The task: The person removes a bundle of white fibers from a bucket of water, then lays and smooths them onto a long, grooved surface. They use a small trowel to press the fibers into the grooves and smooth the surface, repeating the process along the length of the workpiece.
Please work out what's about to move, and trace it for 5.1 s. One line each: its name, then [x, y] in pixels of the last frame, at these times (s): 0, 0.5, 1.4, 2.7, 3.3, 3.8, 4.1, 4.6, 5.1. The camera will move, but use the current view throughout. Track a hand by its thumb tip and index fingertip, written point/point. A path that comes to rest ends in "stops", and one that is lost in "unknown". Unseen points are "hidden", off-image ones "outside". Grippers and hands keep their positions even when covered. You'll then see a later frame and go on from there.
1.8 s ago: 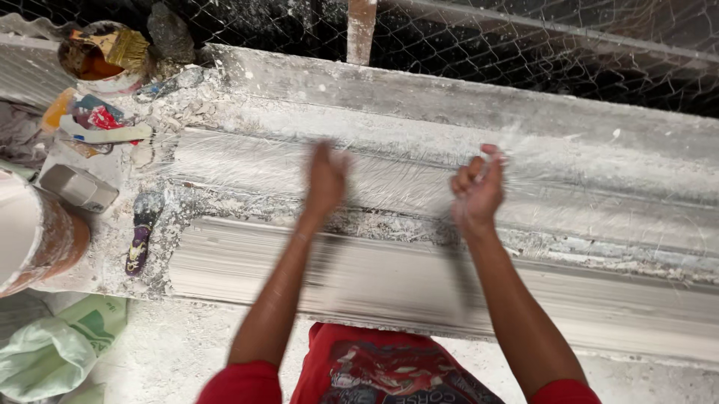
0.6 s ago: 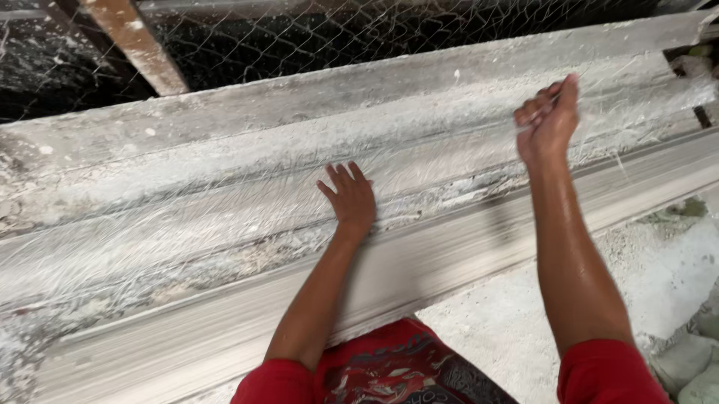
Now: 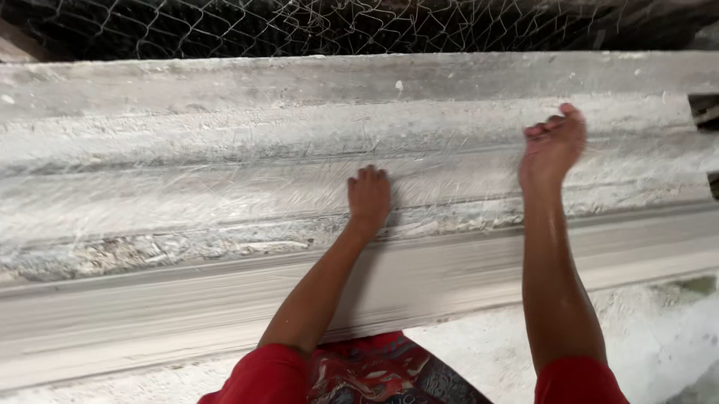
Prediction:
left hand: [381, 185]/[379, 169] [237, 261]/[212, 249] outside outside outside outside outside outside outside
right hand: [574, 110]/[558, 107] [307, 176]/[295, 145] outside [19, 335]/[14, 310] [29, 336]/[25, 315] outside outside outside outside

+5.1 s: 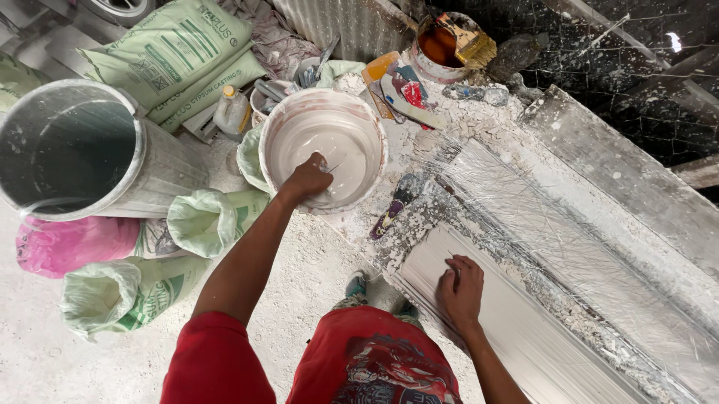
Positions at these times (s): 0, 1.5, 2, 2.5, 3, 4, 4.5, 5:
small rectangular plastic scoop: [330, 171] [519, 163] [513, 164] [544, 179] [626, 249] outside outside outside
left hand: [328, 177]/[325, 160] [454, 163]/[459, 155] [452, 160]/[456, 153] [475, 168]/[480, 157] [538, 212]/[540, 202] outside outside outside
right hand: [450, 273]/[449, 263] [526, 327]/[531, 320] [523, 327]/[529, 320] [524, 327]/[529, 320] [555, 356]/[562, 347] outside outside outside

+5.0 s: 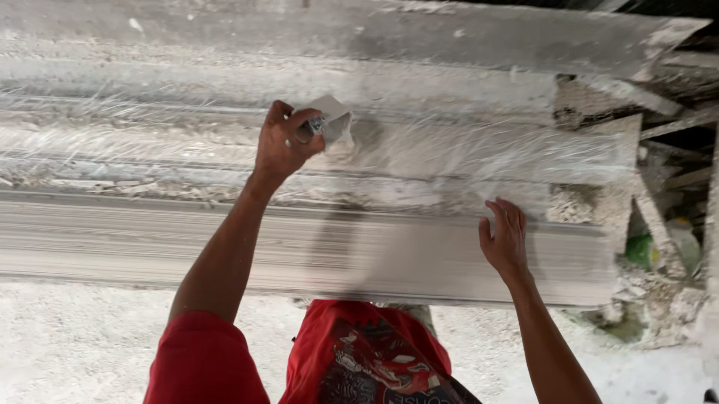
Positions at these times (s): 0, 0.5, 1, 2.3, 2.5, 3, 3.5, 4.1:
small rectangular plastic scoop: [328, 121] [468, 119] [585, 130] [369, 120] [245, 118] outside outside outside
left hand: [319, 138]/[316, 113] [451, 148]/[454, 121] [551, 167]/[571, 140] [382, 141]/[369, 117] [274, 147]/[252, 124] [10, 171]/[10, 157] outside outside
right hand: [484, 219]/[488, 204] [564, 235]/[570, 223] [564, 236]/[573, 224] [570, 229]/[576, 215] [523, 210]/[526, 196] [219, 199]/[212, 181] [194, 196]/[201, 183] outside

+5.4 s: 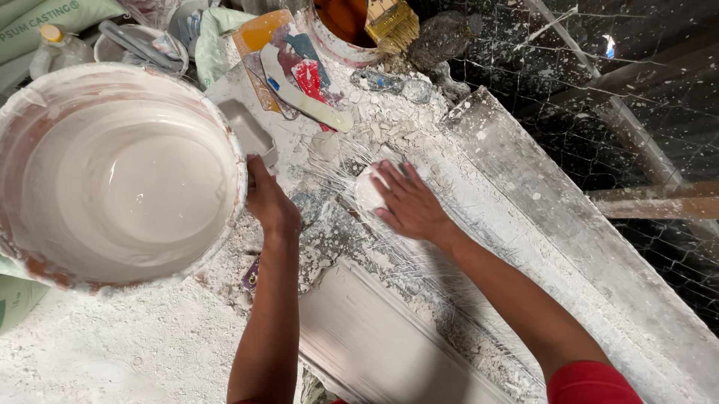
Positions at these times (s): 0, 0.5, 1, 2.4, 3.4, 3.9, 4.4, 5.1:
small rectangular plastic scoop: [247, 132] [246, 150] [246, 150] [246, 150] hidden hidden hidden hidden
left hand: [252, 158]/[242, 155] [303, 205]/[277, 196] [360, 229]/[330, 212] [425, 310]/[406, 291] outside outside outside outside
right hand: [373, 212]/[370, 177] [372, 195]/[373, 159] [372, 212]/[370, 176] [491, 307]/[485, 271] outside outside outside outside

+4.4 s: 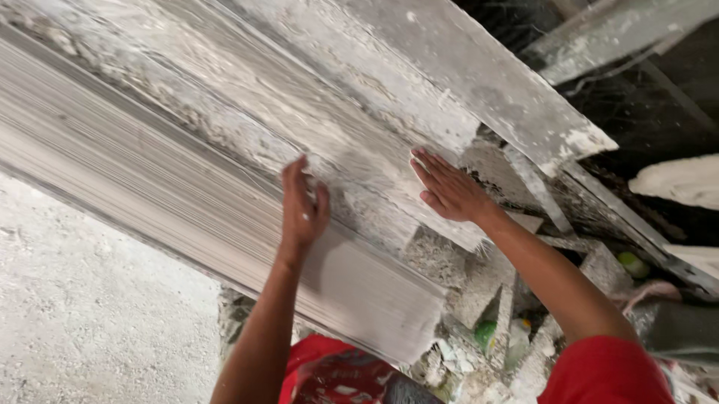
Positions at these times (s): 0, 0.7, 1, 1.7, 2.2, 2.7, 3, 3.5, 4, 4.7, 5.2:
left hand: [319, 178]/[302, 153] [303, 174]/[288, 144] [308, 184]/[293, 156] [306, 178]/[289, 151] [304, 171]/[289, 142] [314, 176]/[295, 145] [315, 177]/[294, 146] [318, 181]/[296, 151] [290, 185]/[264, 154] [22, 38]/[3, 10] outside
right hand: [421, 191]/[413, 158] [460, 216]/[454, 193] [468, 220]/[467, 214] [498, 234]/[504, 232] [453, 216]/[459, 190] [442, 220]/[447, 189] [427, 221]/[424, 190] [424, 225]/[420, 193] [327, 168]/[321, 121] [158, 47]/outside outside

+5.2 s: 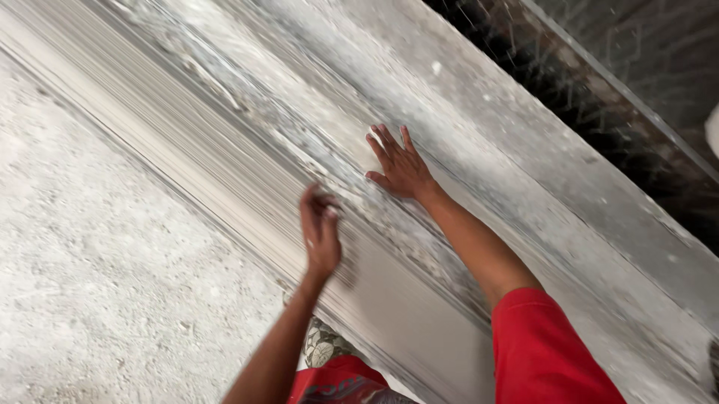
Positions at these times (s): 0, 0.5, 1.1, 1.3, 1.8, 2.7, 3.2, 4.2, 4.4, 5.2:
left hand: [330, 209]/[320, 180] [254, 145]/[249, 124] outside outside outside outside outside outside outside outside
right hand: [364, 175]/[366, 134] [262, 94]/[261, 51] [156, 1]/outside outside outside outside outside outside outside outside

